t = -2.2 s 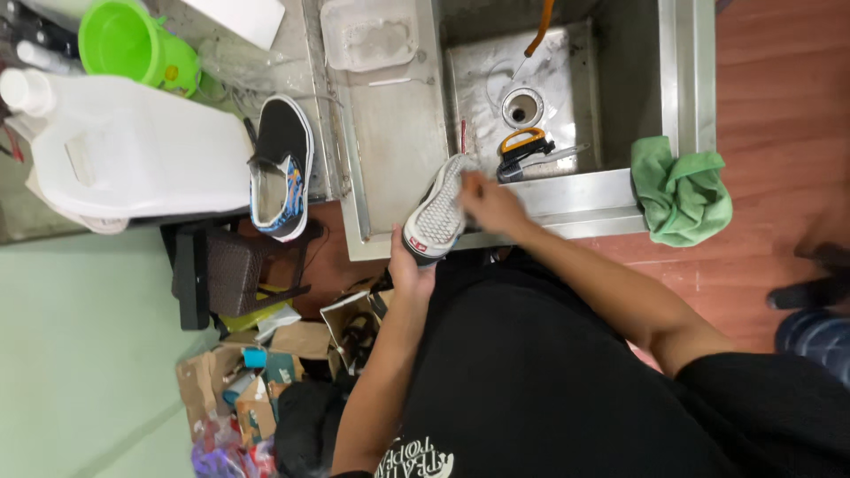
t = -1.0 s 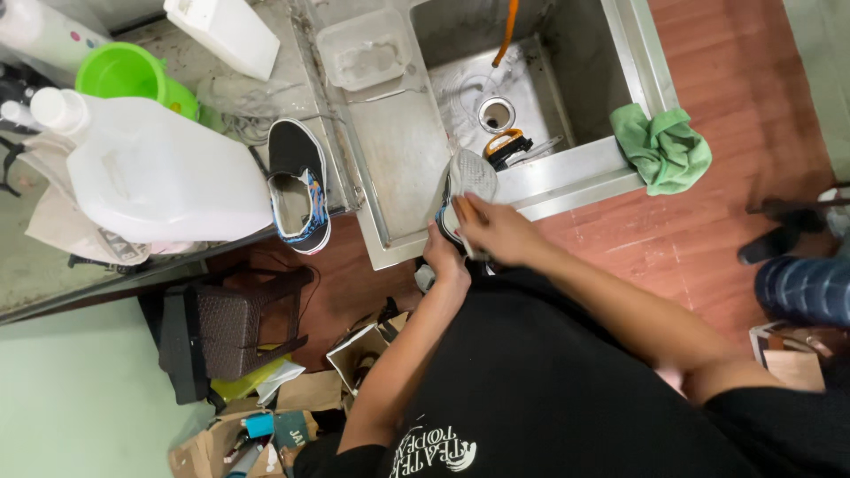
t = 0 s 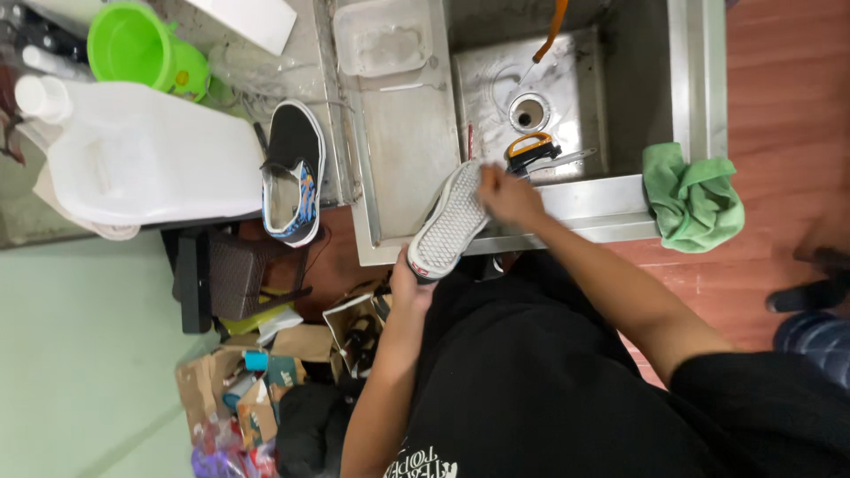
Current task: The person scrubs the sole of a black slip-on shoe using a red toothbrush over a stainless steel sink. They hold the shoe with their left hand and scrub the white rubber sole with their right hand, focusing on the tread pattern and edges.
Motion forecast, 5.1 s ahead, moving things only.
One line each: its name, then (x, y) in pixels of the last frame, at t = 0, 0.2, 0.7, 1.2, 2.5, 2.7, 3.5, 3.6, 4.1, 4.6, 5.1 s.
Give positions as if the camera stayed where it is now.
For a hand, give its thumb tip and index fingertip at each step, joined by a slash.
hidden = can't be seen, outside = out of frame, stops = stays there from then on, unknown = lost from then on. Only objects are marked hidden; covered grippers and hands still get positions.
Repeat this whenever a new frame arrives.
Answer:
black slip-on shoe with white sole: (450, 223) (445, 224) (444, 230) (451, 225) (453, 221) (457, 225) (467, 215) (469, 216) (468, 211) (462, 205) (458, 198)
wooden scrub brush: (487, 181) (477, 193) (461, 187) (483, 147) (495, 162) (488, 220) (476, 246) (483, 218) (491, 185) (486, 195) (442, 227)
left hand: (408, 239)/(419, 247) (405, 236)/(416, 244) (406, 238)/(419, 241) (404, 242)/(416, 246) (412, 244)/(424, 248) (420, 248)/(432, 254) (428, 244)/(437, 251) (436, 241)/(447, 247) (434, 229)/(444, 239) (427, 211)/(437, 223) (419, 217)/(434, 225)
right hand: (471, 184)/(487, 171) (466, 195)/(476, 181) (455, 208)/(454, 182) (468, 164)/(475, 141) (482, 169)/(498, 163) (479, 244)/(480, 205) (469, 274)/(467, 227) (476, 238)/(479, 207) (476, 200)/(491, 174) (472, 194)/(491, 183) (422, 236)/(454, 213)

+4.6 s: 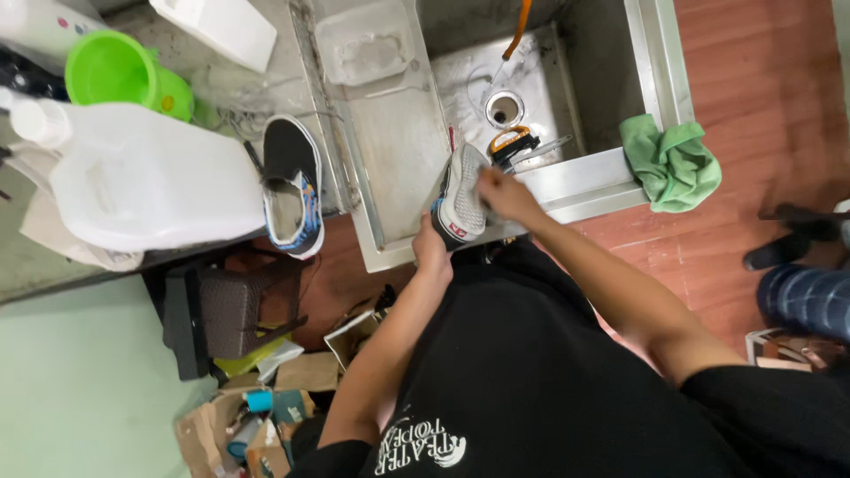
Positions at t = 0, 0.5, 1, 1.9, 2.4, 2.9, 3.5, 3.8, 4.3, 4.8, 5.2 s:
black slip-on shoe with white sole: (461, 197) (456, 190) (454, 189) (440, 195) (434, 200) (455, 223) (462, 255) (465, 250) (459, 232) (456, 219) (453, 201)
wooden scrub brush: (485, 182) (450, 215) (439, 214) (445, 197) (462, 122) (554, 128) stops
red toothbrush: (450, 138) (450, 138) (450, 138) (450, 138) (450, 138) (450, 138) (494, 63) (497, 68) (515, 79) (461, 34) (362, 53)
left hand: (428, 207)/(437, 219) (421, 213)/(435, 221) (415, 213)/(427, 222) (401, 203)/(409, 217) (396, 203)/(409, 207) (421, 225)/(437, 227) (420, 265)/(437, 265) (421, 259)/(439, 258) (415, 242)/(436, 241) (410, 246)/(432, 238) (411, 222)/(427, 208)
right hand: (472, 182)/(486, 172) (433, 225)/(457, 203) (420, 228)/(446, 198) (432, 205)/(454, 182) (442, 135)/(458, 120) (476, 153)/(473, 155) (494, 78)/(497, 71) (493, 67)/(495, 72) (510, 70)/(506, 74) (468, 49)/(461, 43) (376, 54)/(377, 58)

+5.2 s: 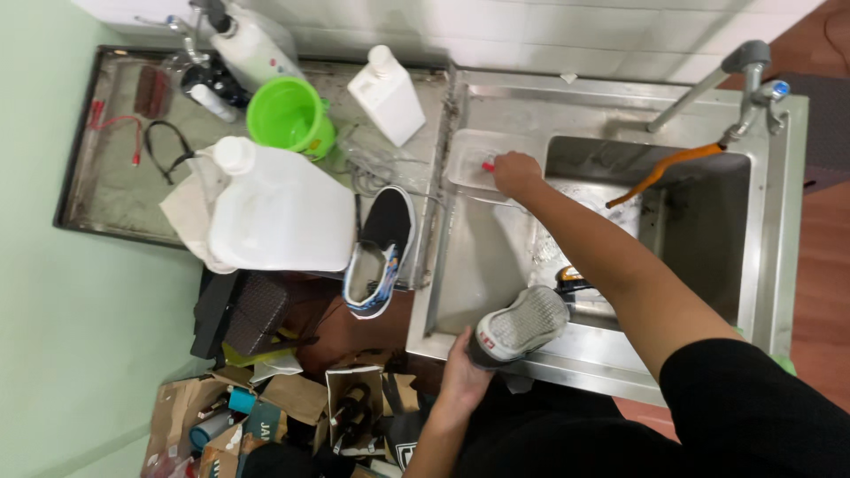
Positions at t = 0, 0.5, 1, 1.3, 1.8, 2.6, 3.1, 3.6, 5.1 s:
black slip-on shoe with white sole: (518, 327) (524, 336) (531, 328) (540, 327) (542, 325) (540, 322) (542, 324) stops
red toothbrush: (491, 167) (504, 183) (569, 335) (598, 336) (600, 332) (594, 335) (598, 328) (605, 339) (601, 341)
left hand: (471, 328)/(491, 321) (491, 338)/(500, 337) (515, 332)/(508, 334) (525, 327)/(517, 332) (521, 326)/(513, 330) (520, 323)/(512, 326) (522, 324)/(512, 326) (524, 324)/(513, 324) (531, 329)/(518, 326)
right hand: (502, 170)/(501, 171) (519, 186)/(521, 191) (554, 313)/(569, 338) (570, 313)/(587, 336) (573, 306)/(586, 332) (575, 309)/(585, 334) (579, 306)/(588, 329) (581, 312)/(594, 339) (578, 314)/(590, 338)

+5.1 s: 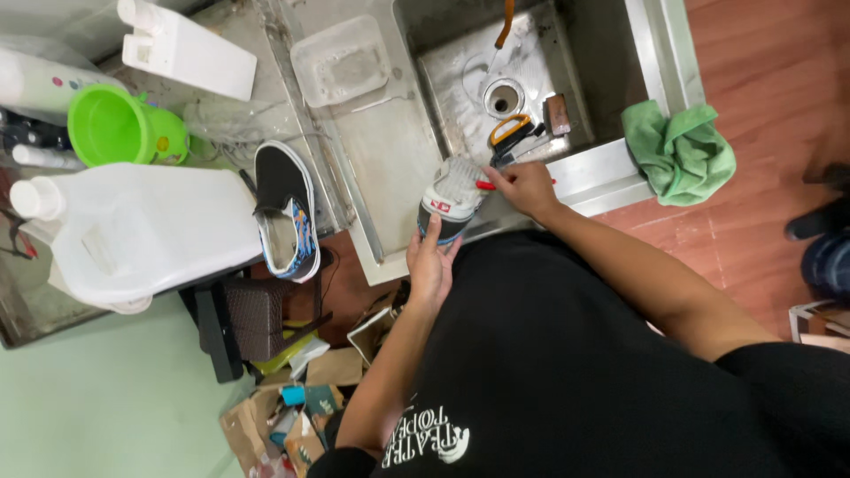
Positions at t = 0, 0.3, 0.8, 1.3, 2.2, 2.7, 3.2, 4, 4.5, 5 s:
black slip-on shoe with white sole: (453, 198) (450, 202) (448, 205) (430, 224) (426, 236) (425, 234) (442, 204) (445, 203) (441, 210) (436, 210)
red toothbrush: (498, 186) (486, 191) (498, 178) (489, 191) (484, 198) (501, 162) (473, 193) (460, 189) (446, 184) (454, 166)
left hand: (435, 210)/(433, 213) (433, 213)/(431, 214) (423, 222)/(424, 220) (376, 248)/(394, 243) (368, 267)/(392, 266) (369, 268)/(391, 271) (396, 212)/(414, 220) (407, 212)/(419, 219) (400, 218)/(411, 222) (389, 221)/(402, 225)
right hand: (485, 172)/(509, 188) (482, 179)/(500, 196) (485, 169)/(511, 181) (477, 181)/(500, 190) (470, 194)/(495, 195) (487, 159)/(510, 164) (459, 183)/(482, 194) (442, 180)/(470, 188) (431, 177)/(453, 179) (441, 159)/(465, 165)

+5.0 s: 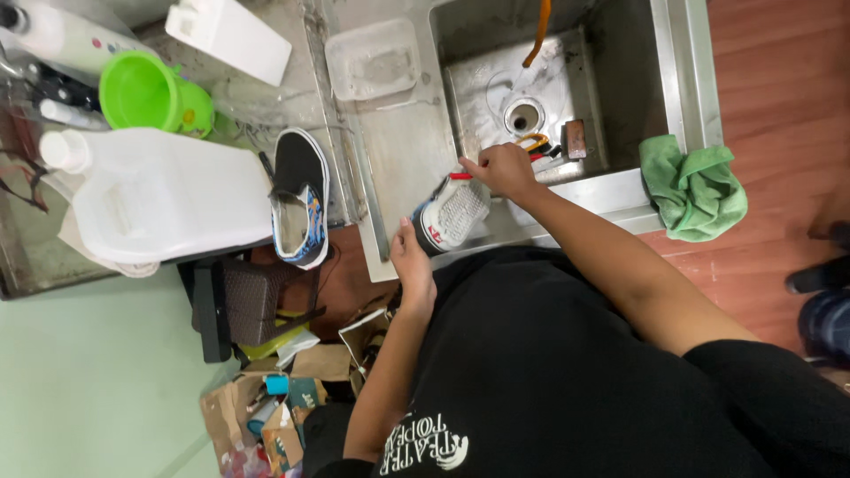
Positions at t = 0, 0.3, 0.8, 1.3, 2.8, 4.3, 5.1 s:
black slip-on shoe with white sole: (453, 212) (447, 217) (446, 226) (457, 224) (444, 244) stops
red toothbrush: (474, 173) (475, 169) (468, 178) (478, 160) (509, 162) (510, 166) (510, 180)
left hand: (405, 217)/(417, 223) (399, 223)/(415, 231) (390, 235)/(407, 243) (402, 252)/(419, 256) (395, 281)/(413, 281) stops
right hand: (463, 165)/(485, 173) (465, 159)/(489, 168) (456, 170)/(478, 175) (469, 151)/(493, 156) (501, 153)/(516, 164) (498, 159)/(515, 165) (500, 174)/(514, 178)

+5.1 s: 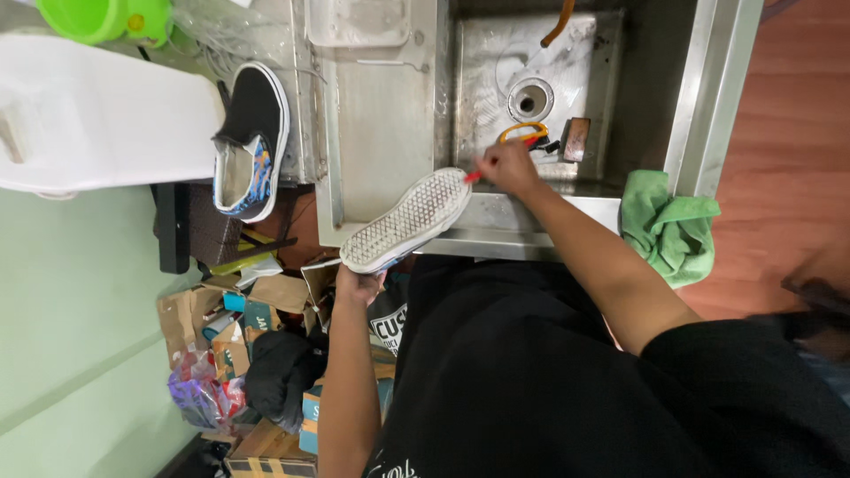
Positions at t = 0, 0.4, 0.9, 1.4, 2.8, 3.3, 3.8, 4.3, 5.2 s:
black slip-on shoe with white sole: (405, 222) (406, 222) (404, 223) (400, 220) (408, 213) (406, 207) (403, 205) (403, 200) (404, 193)
red toothbrush: (482, 171) (484, 160) (468, 154) (431, 160) (480, 156) (486, 167) (452, 201) (461, 207) (446, 203)
left hand: (353, 243)/(368, 245) (353, 247)/(367, 249) (342, 239)/(359, 239) (330, 233)/(352, 235) (340, 236)/(362, 232) (342, 219)/(355, 230) (345, 205)/(376, 205) (358, 191)/(382, 192) (363, 180)/(381, 182)
right hand: (473, 162)/(487, 169) (477, 148)/(493, 156) (460, 141)/(480, 149) (424, 148)/(442, 158) (474, 150)/(491, 158) (487, 158)/(496, 166) (445, 186)/(460, 204) (457, 187)/(469, 212) (447, 181)/(455, 208)

